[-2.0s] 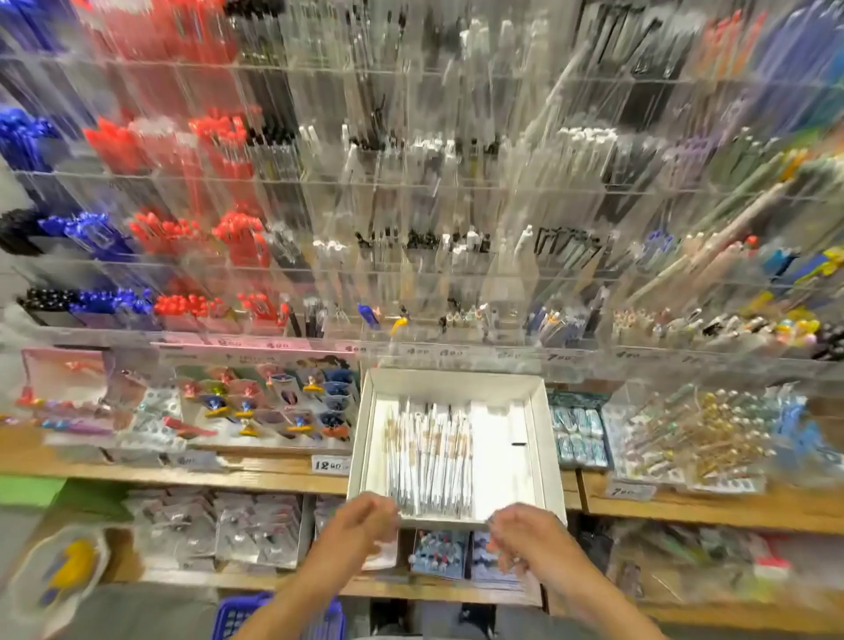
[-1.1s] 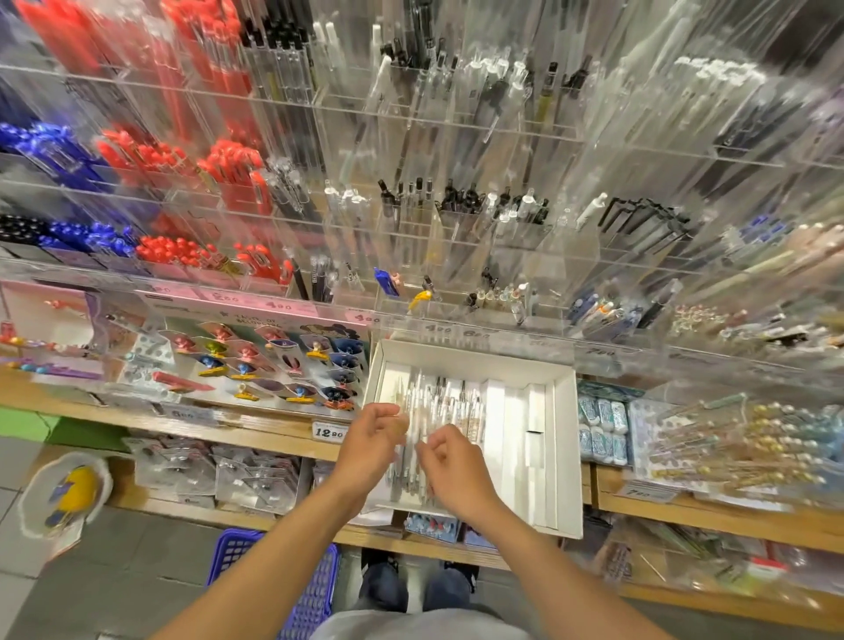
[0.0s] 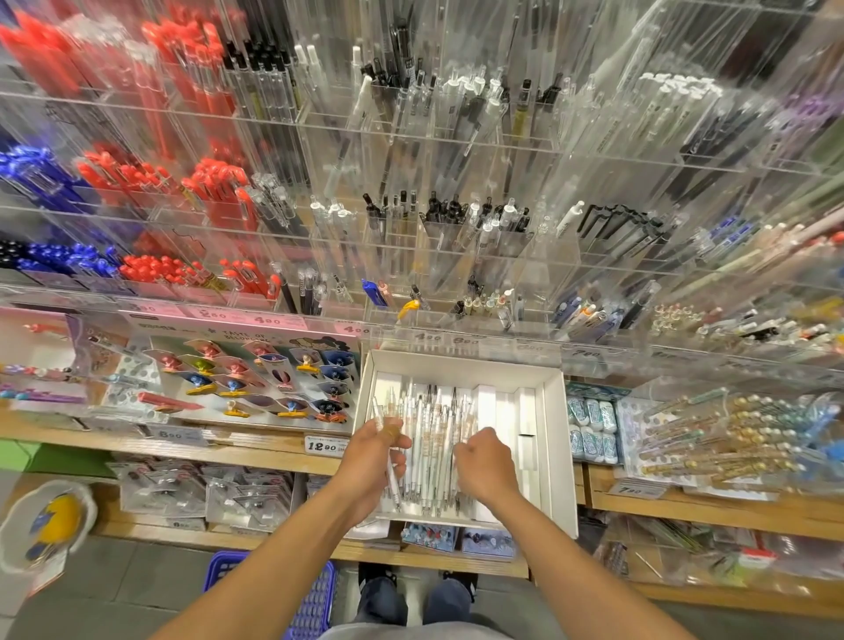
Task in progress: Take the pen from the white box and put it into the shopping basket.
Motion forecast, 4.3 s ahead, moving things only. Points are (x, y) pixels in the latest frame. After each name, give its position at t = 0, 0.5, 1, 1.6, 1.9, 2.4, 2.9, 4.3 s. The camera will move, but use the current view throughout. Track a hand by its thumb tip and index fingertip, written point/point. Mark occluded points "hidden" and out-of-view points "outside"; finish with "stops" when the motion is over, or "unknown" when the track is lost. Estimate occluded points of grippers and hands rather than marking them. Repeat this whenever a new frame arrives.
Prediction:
bunch of white pens: (386, 455) (396, 467) (387, 462) (396, 464) (383, 466) (381, 470) (391, 472) (404, 472)
left hand: (397, 424)/(405, 422) (396, 421)/(410, 434) (390, 425)/(400, 432) (414, 423)/(412, 427) (389, 421)/(396, 429) (391, 429)/(394, 431) (412, 420)/(412, 433) (428, 433)/(408, 439)
right hand: (462, 443)/(467, 456) (421, 462)/(423, 470) (448, 459)/(449, 468) (402, 464)/(408, 462) (414, 444)/(422, 448) (435, 443)/(438, 454) (422, 431)/(422, 437) (400, 463)/(418, 465)

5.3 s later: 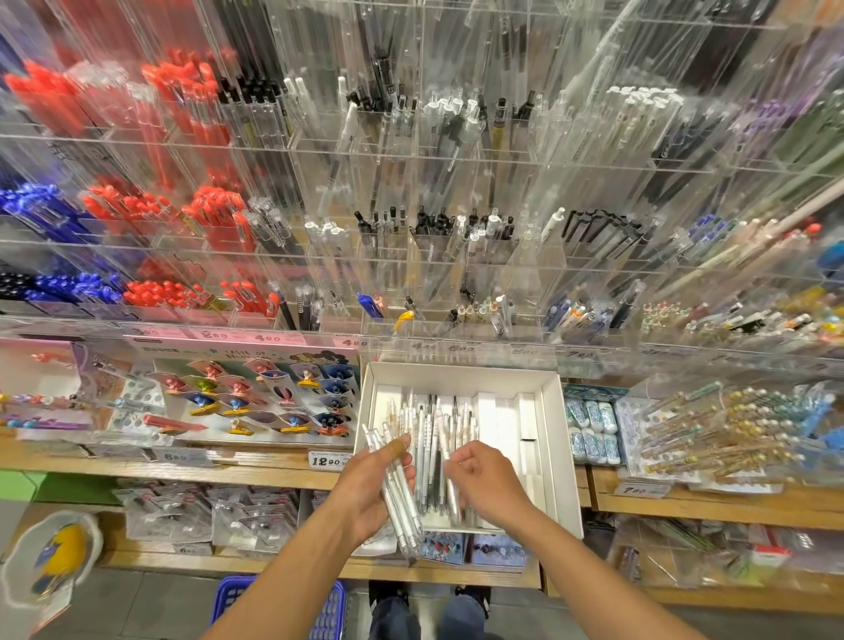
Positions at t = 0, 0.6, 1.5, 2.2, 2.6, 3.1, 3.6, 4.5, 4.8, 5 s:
left hand: (415, 441)/(413, 446) (413, 454)/(397, 450) (418, 451)/(412, 450) (424, 469)/(418, 454) (419, 464)/(414, 452) (436, 442)/(427, 434) (414, 469)/(410, 458) (442, 464)/(434, 446) (420, 476)/(413, 461) (409, 475)/(403, 466)
right hand: (444, 461)/(449, 465) (442, 453)/(441, 452) (466, 413)/(465, 410) (445, 408)/(446, 400) (440, 401)/(440, 409) (411, 418)/(412, 408) (429, 438)/(430, 422) (405, 419)/(412, 411) (435, 422)/(434, 411) (431, 435)/(431, 422)

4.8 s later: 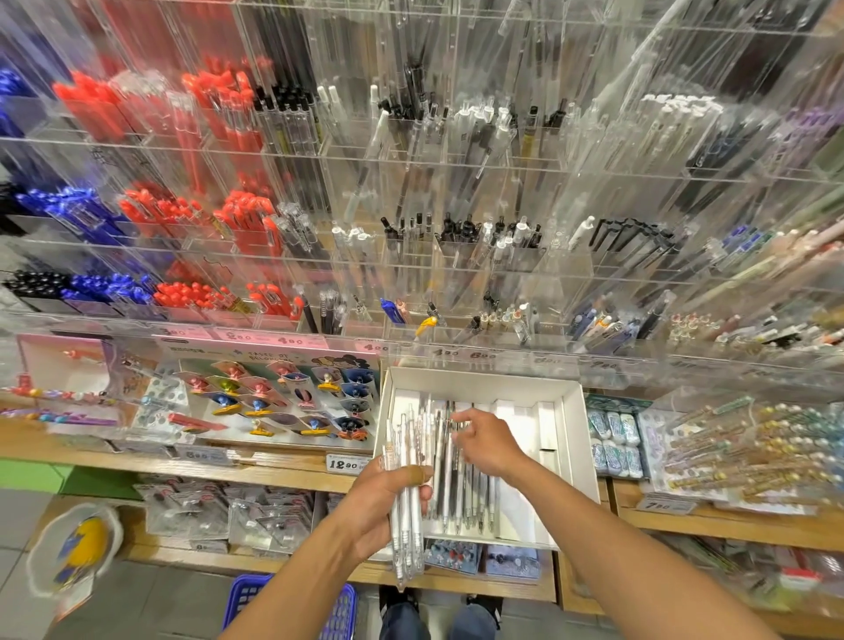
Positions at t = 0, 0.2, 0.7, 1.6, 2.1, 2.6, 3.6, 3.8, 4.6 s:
bunch of white pens: (404, 501) (400, 501) (407, 491) (405, 490) (404, 493) (405, 490) (393, 500) (390, 499) (372, 517)
left hand: (440, 484)/(432, 469) (429, 482)/(422, 473) (439, 477)/(430, 464) (439, 485)/(429, 466) (434, 486)/(421, 466) (433, 475)/(422, 462) (426, 493)/(415, 473) (423, 493)/(401, 463) (402, 512)/(382, 481)
right hand: (454, 429)/(452, 418) (449, 442)/(449, 428) (456, 433)/(455, 425) (463, 442)/(462, 437) (455, 450)/(462, 457) (450, 418)/(454, 428) (463, 449)/(471, 431) (466, 449)/(470, 434) (475, 437)/(475, 448)

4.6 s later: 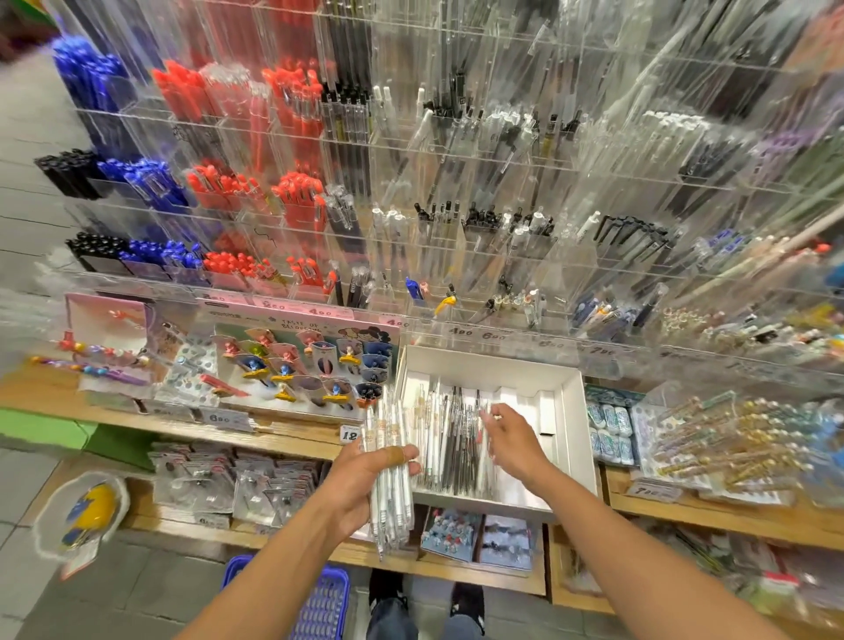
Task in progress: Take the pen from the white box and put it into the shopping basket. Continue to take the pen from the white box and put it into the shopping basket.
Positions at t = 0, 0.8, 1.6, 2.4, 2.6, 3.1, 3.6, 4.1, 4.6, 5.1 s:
bunch of white pens: (388, 472) outside outside outside outside outside outside outside hidden hidden
single white pen: (483, 451) (339, 620) outside outside outside outside outside outside hidden hidden
left hand: (418, 463)/(396, 446) outside outside outside outside outside outside outside outside (354, 461)/(371, 454)
right hand: (483, 411)/(481, 421) (302, 609)/(304, 602) outside outside outside outside outside outside (257, 596)/(239, 617) (450, 453)/(444, 449)

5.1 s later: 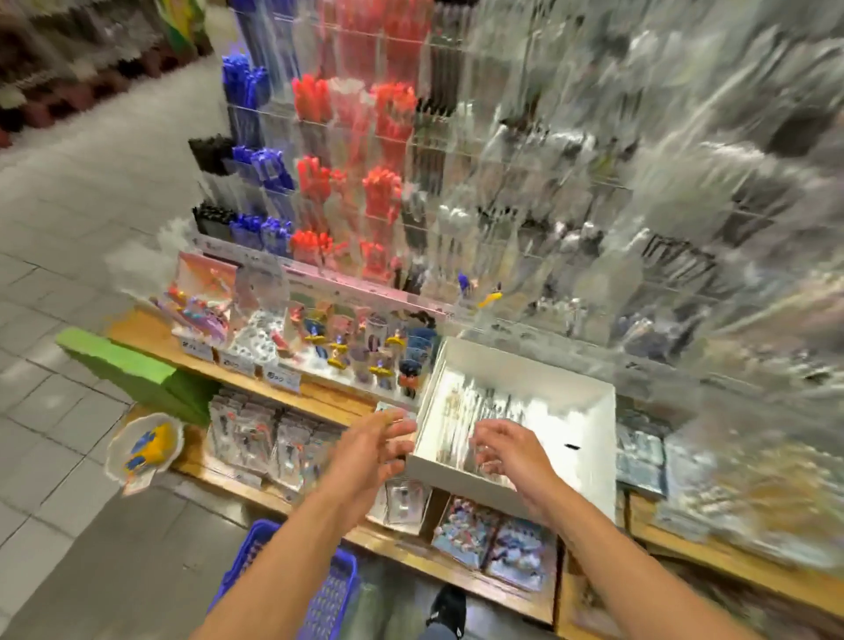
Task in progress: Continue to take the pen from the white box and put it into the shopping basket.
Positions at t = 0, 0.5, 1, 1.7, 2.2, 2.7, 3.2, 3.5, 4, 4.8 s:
bunch of white pens: hidden hidden (447, 413) (409, 415) (412, 407) (410, 406) (407, 414) (422, 412) (414, 426) (433, 411)
left hand: (391, 415)/(407, 415) (421, 394)/(435, 397) (452, 382)/(456, 391) (418, 383)/(432, 386) (434, 373)/(434, 379) (426, 376)/(434, 390) (426, 387)/(431, 388) (452, 376)/(445, 390) (438, 392)/(439, 399) (479, 378)/(470, 390)
right hand: (477, 432)/(472, 429) (465, 427)/(469, 429) (436, 410)/(449, 408) (453, 424)/(451, 433) (430, 409)/(435, 418) (434, 401)/(435, 411) (444, 427)/(448, 424) (429, 423)/(439, 419) (484, 409)/(487, 392) (466, 364)/(467, 358)

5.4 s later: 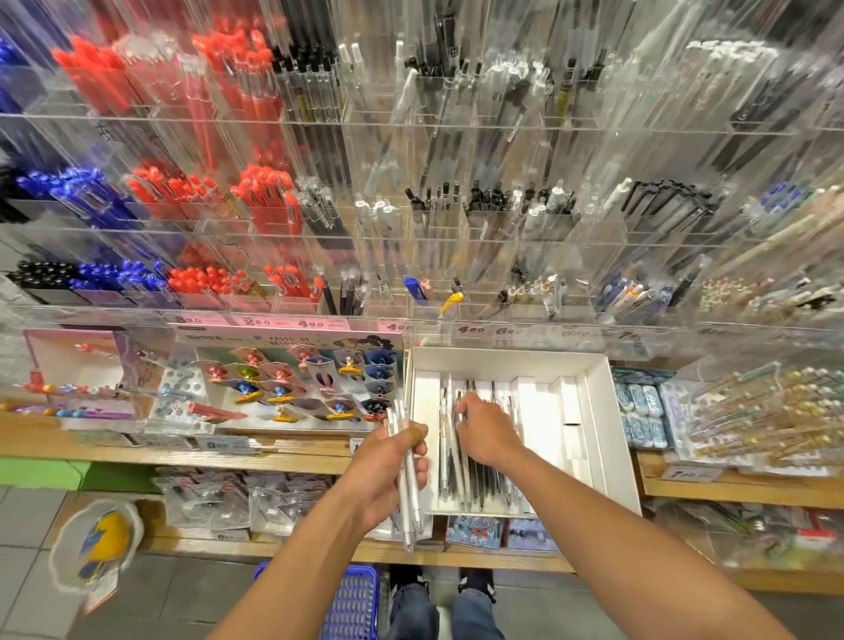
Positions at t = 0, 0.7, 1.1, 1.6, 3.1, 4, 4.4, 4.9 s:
bunch of white pens: (404, 472) (418, 465) (411, 466) (408, 468) (425, 468) (423, 472) (416, 478) (428, 473)
left hand: (428, 431)/(427, 430) (458, 420)/(445, 425) (431, 430)/(430, 428) (428, 431)/(426, 430) (459, 431)/(459, 438) (446, 433)/(445, 432) (440, 439)/(442, 439) (463, 426)/(415, 419)
right hand: (463, 422)/(457, 411) (444, 388)/(442, 380) (462, 439)/(471, 438) (477, 447)/(468, 449) (446, 439)/(436, 437) (518, 449)/(512, 447) (506, 447)/(502, 457) (437, 447)/(449, 441)

